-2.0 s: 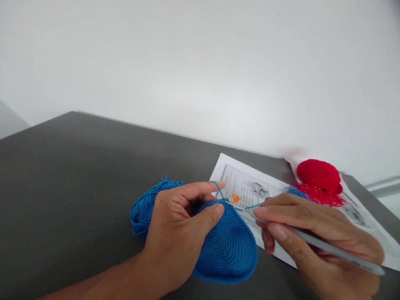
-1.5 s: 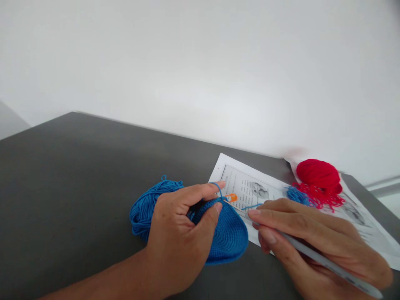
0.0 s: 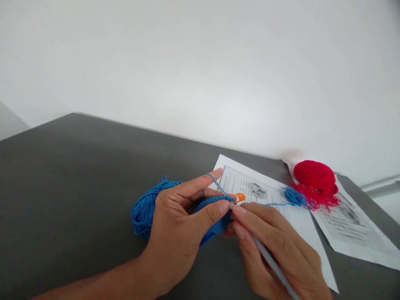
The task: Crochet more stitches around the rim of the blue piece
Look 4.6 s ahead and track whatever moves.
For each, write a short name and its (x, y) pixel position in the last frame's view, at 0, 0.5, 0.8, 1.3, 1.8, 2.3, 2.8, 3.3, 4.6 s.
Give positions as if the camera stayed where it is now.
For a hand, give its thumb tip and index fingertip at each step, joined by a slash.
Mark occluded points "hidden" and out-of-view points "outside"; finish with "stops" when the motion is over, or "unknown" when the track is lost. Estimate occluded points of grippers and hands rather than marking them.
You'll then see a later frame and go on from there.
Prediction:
blue crocheted round piece: (214, 219) (210, 215) (212, 209) (252, 130) outside (234, 218) (210, 220) (211, 214) (210, 207)
grey crochet hook: (262, 250) (265, 255) (267, 245) hidden hidden (316, 247) (259, 247) (243, 222) (260, 230)
blue yarn ball: (155, 209) (155, 209) (155, 209) (175, 206) (168, 179) stops
left hand: (233, 200)/(230, 171) (222, 200)/(228, 181) (219, 192)/(227, 166) (289, 88)/(304, 43) unknown

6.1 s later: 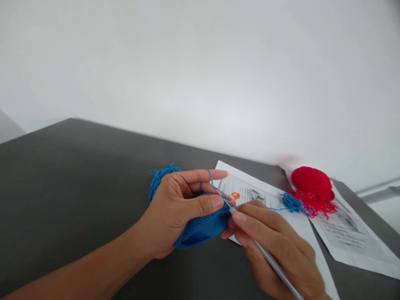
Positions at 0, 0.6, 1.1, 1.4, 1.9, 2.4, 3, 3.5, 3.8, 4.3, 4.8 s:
blue crocheted round piece: (203, 225) (200, 236) (194, 239) (194, 240) (202, 235) (216, 234) (217, 241) (215, 241) (215, 236) (215, 227) (214, 221)
grey crochet hook: (261, 248) (283, 241) (294, 240) (293, 238) (262, 214) (259, 205) (269, 213) (283, 219) (281, 222) (280, 225) (277, 234)
left hand: (234, 198)/(229, 176) (228, 205)/(228, 185) (224, 216)/(225, 205) (224, 217)/(224, 208) (225, 207)/(227, 194) (239, 208)/(235, 204) (234, 211)/(230, 186) (232, 210)/(230, 190) (228, 208)/(225, 185) (220, 201)/(224, 182) (216, 198)/(223, 181)
right hand: (242, 231)/(232, 216) (255, 237)/(248, 218) (264, 236)/(252, 218) (265, 236)/(252, 221) (258, 212)/(249, 203) (258, 204)/(250, 194) (264, 214)/(254, 204) (269, 218)/(256, 211) (263, 219)/(250, 211) (256, 219)/(249, 207) (248, 220)/(238, 210)

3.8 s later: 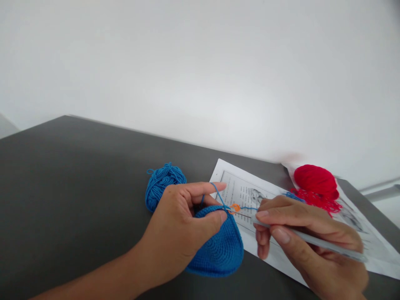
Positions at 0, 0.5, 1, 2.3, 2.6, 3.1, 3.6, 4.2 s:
blue crocheted round piece: (217, 243) (217, 234) (215, 226) (220, 232) (220, 233) (218, 228) (216, 231) (212, 230)
grey crochet hook: (295, 234) (292, 236) (290, 246) (285, 248) (288, 248) (280, 261) (265, 270) (262, 264)
left hand: (231, 213)/(227, 187) (222, 205)/(226, 184) (217, 201)/(225, 182) (235, 211)/(235, 184) (239, 215)/(232, 183) (236, 210)/(237, 188) (249, 203)/(232, 177) (249, 202)/(232, 178)
right hand: (272, 228)/(258, 219) (262, 226)/(256, 215) (254, 227)/(243, 218) (248, 226)/(240, 215) (255, 230)/(248, 218) (253, 236)/(241, 221) (239, 237)/(232, 219) (252, 247)/(232, 232)

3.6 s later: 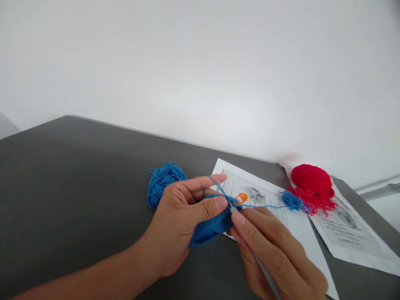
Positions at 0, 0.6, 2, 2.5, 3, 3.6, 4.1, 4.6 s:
blue crocheted round piece: (212, 223) (209, 221) (205, 217) (210, 224) (210, 216) (206, 221) (202, 242) (195, 241)
grey crochet hook: (256, 257) (254, 252) (290, 228) (263, 225) (257, 239) (275, 241) (291, 237) (299, 247)
left hand: (242, 197)/(229, 175) (242, 195)/(228, 175) (217, 196)/(225, 193) (225, 200)/(225, 183) (226, 199)/(230, 187) (234, 206)/(228, 180) (228, 212)/(228, 194) (224, 222)/(217, 215)
right hand: (235, 230)/(227, 211) (246, 238)/(228, 225) (263, 217)/(258, 207) (239, 209)/(231, 202) (236, 218)/(228, 206) (247, 225)/(234, 214) (260, 229)/(250, 217) (270, 247)/(252, 229)

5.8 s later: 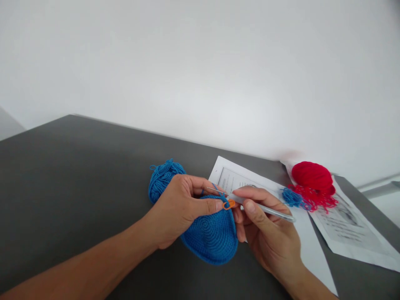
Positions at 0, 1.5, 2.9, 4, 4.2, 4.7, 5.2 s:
blue crocheted round piece: (211, 232) (218, 238) (219, 230) (224, 235) (225, 232) (228, 232) (212, 225)
grey crochet hook: (253, 204) (246, 202) (258, 187) (254, 199) (255, 199) (254, 198) (244, 189)
left hand: (240, 207)/(227, 202) (217, 202)/(214, 219) (219, 197)/(217, 208) (233, 213)/(230, 194) (236, 212)/(232, 192) (241, 215)/(237, 196) (217, 214)/(219, 200)
right hand: (244, 203)/(236, 193) (224, 215)/(226, 209) (211, 218)/(213, 208) (230, 199)/(221, 187) (237, 197)/(226, 185) (243, 194)/(232, 181) (227, 187)/(221, 186)

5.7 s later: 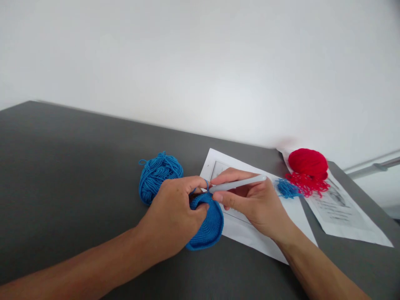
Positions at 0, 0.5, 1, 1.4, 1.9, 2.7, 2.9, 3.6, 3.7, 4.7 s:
blue crocheted round piece: (205, 223) (208, 228) (207, 224) (208, 236) (209, 237) (201, 240) (200, 240) (200, 232) (200, 231) (200, 220)
grey crochet hook: (234, 184) (230, 185) (234, 187) (238, 188) (241, 188) (247, 188) (247, 186) (264, 202) (263, 204) (247, 228)
left hand: (205, 202)/(206, 209) (209, 196)/(209, 210) (211, 193)/(215, 192) (217, 202)/(215, 190) (220, 203)/(216, 195) (216, 207)/(214, 192) (214, 206)/(212, 191) (209, 198)/(210, 186) (208, 198)/(209, 184) (204, 185)/(204, 174)
right hand: (209, 197)/(210, 186) (210, 199)/(212, 183) (229, 185)/(223, 186) (230, 188)/(225, 183) (236, 184)/(228, 184) (242, 183)/(234, 185) (243, 182)/(235, 187) (244, 199)/(237, 189) (243, 201)/(234, 191) (222, 212)/(214, 200)

